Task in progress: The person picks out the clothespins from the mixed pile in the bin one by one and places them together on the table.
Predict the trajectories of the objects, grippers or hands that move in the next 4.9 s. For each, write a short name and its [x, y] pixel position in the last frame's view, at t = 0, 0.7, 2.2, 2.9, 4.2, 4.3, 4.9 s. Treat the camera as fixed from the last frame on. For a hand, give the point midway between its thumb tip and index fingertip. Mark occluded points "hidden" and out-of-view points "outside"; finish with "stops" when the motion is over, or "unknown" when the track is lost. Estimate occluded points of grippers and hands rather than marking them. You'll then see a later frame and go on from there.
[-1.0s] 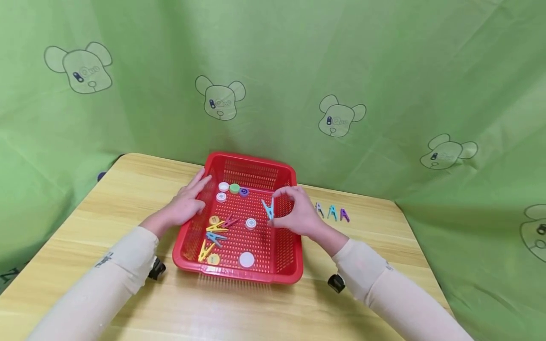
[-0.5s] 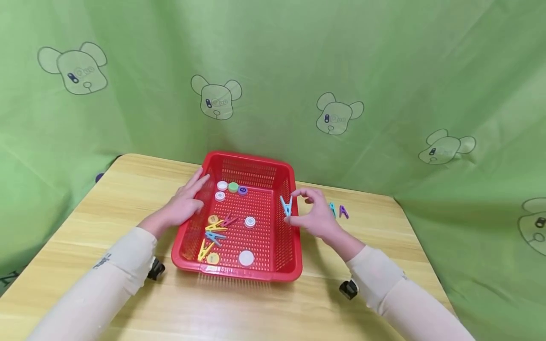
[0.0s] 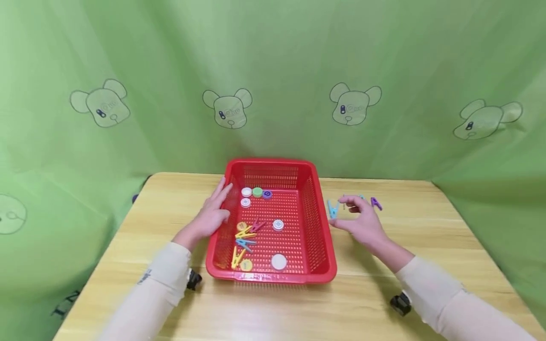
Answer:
light blue clothespin: [333, 210] [341, 229] [341, 228] [341, 229] [348, 227] stops
right hand: [346, 211] [351, 230] [349, 226] [353, 230] [365, 237] stops

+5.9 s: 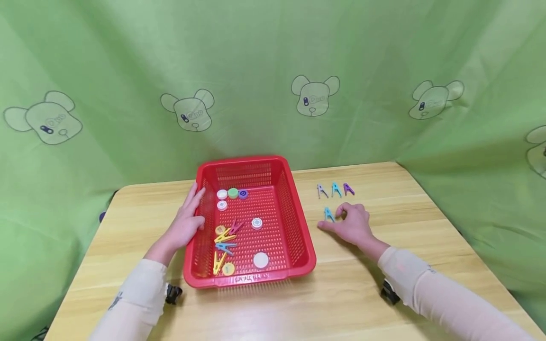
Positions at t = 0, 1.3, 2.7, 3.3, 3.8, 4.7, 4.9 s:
right hand: [341, 220] [291, 193] [255, 217] [251, 222] [255, 228] [259, 240] [259, 243]

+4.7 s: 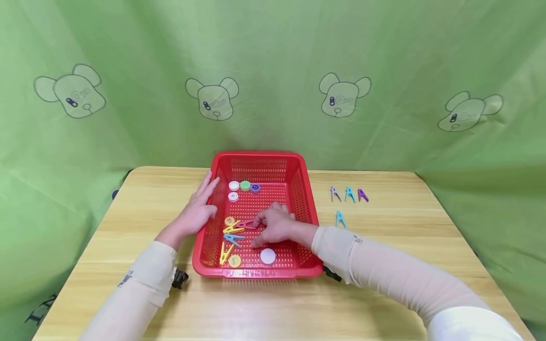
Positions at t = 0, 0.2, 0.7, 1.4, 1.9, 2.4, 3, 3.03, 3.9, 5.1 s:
pink clothespin: [247, 224] [248, 229] [250, 230] [250, 231] [249, 231] [249, 236] [249, 235] [249, 235] [251, 232] [252, 222]
right hand: [267, 237] [267, 240] [262, 231] [263, 232] [270, 235] [263, 237] [262, 235] [263, 235] [264, 232] [266, 221]

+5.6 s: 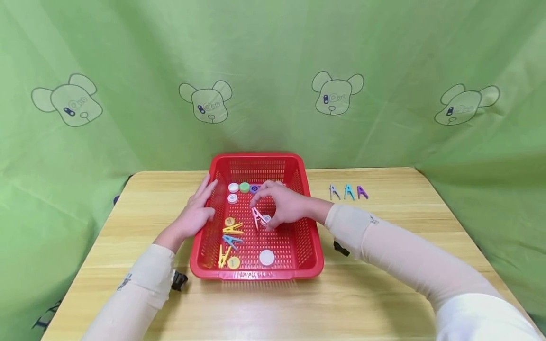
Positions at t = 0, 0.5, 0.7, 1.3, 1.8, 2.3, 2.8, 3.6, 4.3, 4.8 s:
pink clothespin: [258, 217] [268, 209] [274, 206] [291, 201] [304, 198] [316, 197] [330, 198] [345, 206] [355, 212] [356, 216]
right hand: [271, 216] [281, 210] [288, 207] [304, 202] [316, 199] [330, 198] [342, 201] [358, 208] [368, 212] [368, 215]

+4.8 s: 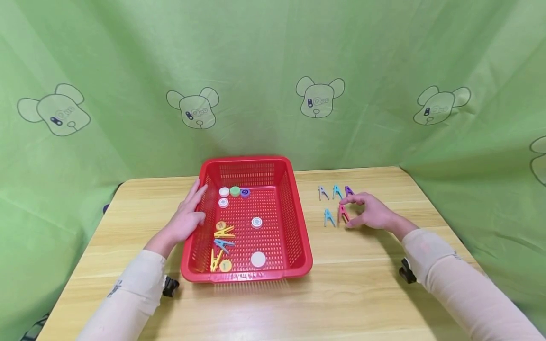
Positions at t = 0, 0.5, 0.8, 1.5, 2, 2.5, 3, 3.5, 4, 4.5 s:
right hand: [355, 213] [355, 215] [355, 216] [355, 215] [353, 200] [336, 191] [315, 186] [290, 186] [269, 186] [254, 188]

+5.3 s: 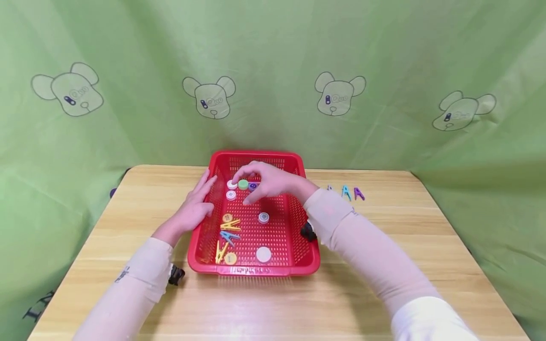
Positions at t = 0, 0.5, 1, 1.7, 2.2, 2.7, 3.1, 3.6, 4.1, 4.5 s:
yellow clothespin: [230, 225] [230, 225] [230, 225] [230, 225] [230, 225] [230, 227] [229, 224] [228, 218] [233, 211] [236, 204]
right hand: [252, 192] [245, 204] [242, 217] [243, 224] [244, 227] [243, 229] [242, 226] [240, 219] [244, 212] [248, 206]

